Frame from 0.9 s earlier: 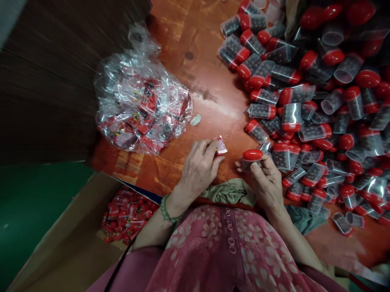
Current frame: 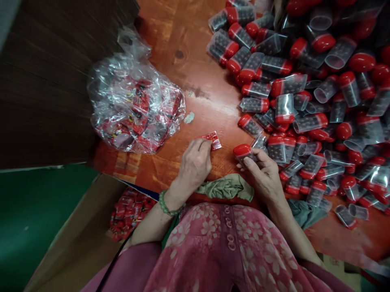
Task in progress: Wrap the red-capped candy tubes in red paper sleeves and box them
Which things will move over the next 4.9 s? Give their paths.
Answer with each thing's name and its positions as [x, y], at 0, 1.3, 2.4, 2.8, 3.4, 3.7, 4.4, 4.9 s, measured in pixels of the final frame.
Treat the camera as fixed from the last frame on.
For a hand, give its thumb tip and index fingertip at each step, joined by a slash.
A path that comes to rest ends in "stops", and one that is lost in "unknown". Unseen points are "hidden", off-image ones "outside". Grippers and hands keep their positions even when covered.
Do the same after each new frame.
red-capped candy tube: [245, 155] [241, 171] [239, 177] [235, 180] [243, 176] [240, 176] [241, 162] [231, 155]
red printed sleeve: [211, 141] [218, 172] [213, 175] [216, 178] [218, 170] [217, 165] [222, 146] [216, 139]
left hand: [210, 148]/[215, 144] [224, 176]/[221, 175] [225, 179]/[221, 178] [225, 180]/[226, 179] [221, 176]/[224, 154] [232, 176]/[235, 174] [233, 160]/[230, 165] [219, 150]/[218, 166]
right hand: [244, 159]/[242, 153] [244, 178]/[235, 170] [241, 183]/[234, 178] [236, 183]/[229, 181] [242, 179]/[232, 168] [240, 177]/[232, 164] [239, 164]/[236, 151] [233, 153]/[229, 145]

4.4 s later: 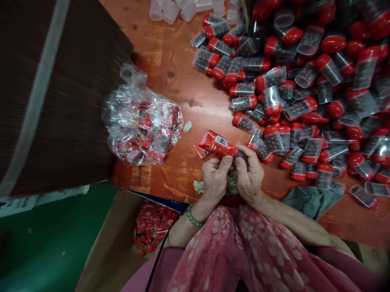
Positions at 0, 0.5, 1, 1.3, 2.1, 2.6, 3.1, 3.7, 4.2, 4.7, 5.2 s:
red-capped candy tube: [238, 156] [228, 151] [220, 151] [221, 151] [223, 154] [220, 149] [213, 151] [207, 169] hidden hidden hidden
red printed sleeve: [218, 144] [211, 140] [204, 135] [207, 136] [201, 142] [206, 144] [200, 148] [205, 168] hidden hidden hidden
left hand: [228, 154]/[230, 161] [214, 148]/[219, 164] [207, 145]/[212, 156] [207, 148]/[217, 152] [215, 147]/[218, 142] [222, 149]/[228, 147] [206, 147]/[215, 141] [214, 171]/[221, 166] unknown
right hand: [236, 158]/[232, 147] [229, 149]/[225, 143] [218, 158]/[218, 141] [219, 159]/[218, 140] [216, 161]/[218, 157] [219, 157]/[220, 153] [215, 161]/[224, 154] [211, 188]/[220, 177] [260, 161]/[262, 149] [264, 160]/[269, 135] [256, 157]/[262, 135]

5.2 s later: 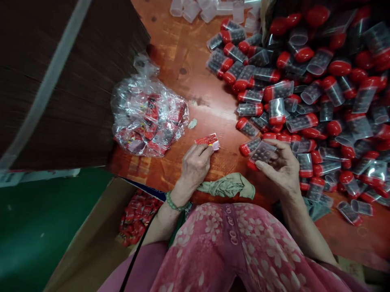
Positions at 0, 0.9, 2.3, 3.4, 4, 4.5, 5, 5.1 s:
red-capped candy tube: [261, 156] [249, 152] [244, 171] [246, 178] [241, 176] [240, 177] [236, 166] [235, 165]
red printed sleeve: [208, 142] [210, 150] [221, 175] [226, 181] [223, 177] [224, 178] [214, 158] [217, 153]
left hand: [211, 151]/[214, 149] [211, 154]/[211, 157] [228, 176]/[225, 178] [226, 179]/[224, 181] [229, 182]/[228, 178] [232, 175]/[228, 180] [224, 167]/[227, 171] [224, 162]/[229, 164]
right hand: [256, 162]/[264, 142] [244, 157]/[255, 150] [243, 175]/[234, 172] [244, 182]/[229, 176] [238, 178]/[226, 175] [237, 179]/[228, 172] [232, 170]/[227, 159] [230, 167]/[228, 157]

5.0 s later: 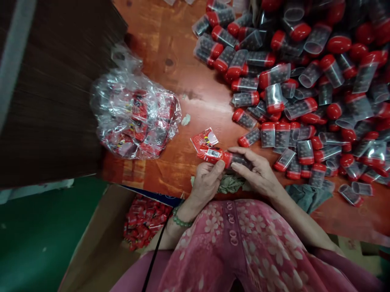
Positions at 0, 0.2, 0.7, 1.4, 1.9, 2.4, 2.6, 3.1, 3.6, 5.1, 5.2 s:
red-capped candy tube: [236, 161] [236, 159] [234, 154] [237, 151] [235, 156] [234, 153] [234, 155] [234, 153] [224, 151] hidden hidden
red printed sleeve: [212, 154] [215, 148] [216, 143] [219, 139] [216, 143] [213, 143] [213, 143] [215, 142] [216, 147] hidden hidden
left hand: [224, 162]/[227, 166] [224, 158]/[228, 159] [222, 150]/[228, 148] [228, 155]/[232, 156] [227, 148]/[232, 146] [227, 147]/[230, 142] [230, 147]/[231, 146] [225, 148]/[231, 145] [225, 151]/[230, 152] unknown
right hand: [232, 165]/[226, 154] [230, 162]/[227, 151] [228, 158]/[226, 145] [232, 156]/[231, 144] [234, 160]/[234, 155] [229, 158]/[230, 153] [227, 159]/[228, 152] [222, 162]/[229, 151] [223, 162]/[224, 152] [245, 151]/[237, 139] [249, 150]/[236, 137]

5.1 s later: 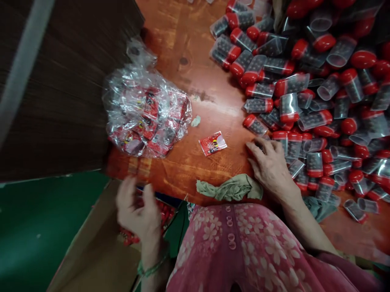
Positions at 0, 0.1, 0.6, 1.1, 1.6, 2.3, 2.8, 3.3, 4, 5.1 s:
red-capped candy tube: [261, 143] [261, 143] [250, 143] [244, 146] [247, 151] [228, 149] [250, 150] [249, 171] [248, 180] [255, 181]
red printed sleeve: [213, 144] [213, 144] [216, 138] [216, 141] [217, 143] [212, 147] [211, 151] [226, 176] [230, 185] [241, 183]
right hand: [253, 158]/[247, 145] [258, 158]/[246, 143] [248, 149]/[242, 141] [241, 152]/[234, 144] [244, 157]/[238, 148] [228, 155]/[225, 144] [246, 156]/[243, 148] [247, 176]/[237, 169] [243, 185]/[244, 182] [255, 185]/[252, 183]

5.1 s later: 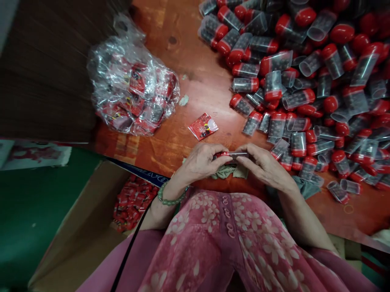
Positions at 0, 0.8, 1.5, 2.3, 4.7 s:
red-capped candy tube: [235, 154] [230, 144] [231, 139] [228, 135] hidden
red printed sleeve: [220, 154] [209, 132] [212, 126] [208, 119] hidden
left hand: [231, 159]/[230, 160] [225, 141]/[227, 136] [225, 135]/[232, 134] [215, 126]/[220, 124] [155, 163]/[154, 164]
right hand: [236, 158]/[234, 159] [233, 149]/[232, 144] [227, 145]/[229, 144] [222, 138]/[225, 134] [202, 160]/[200, 155]

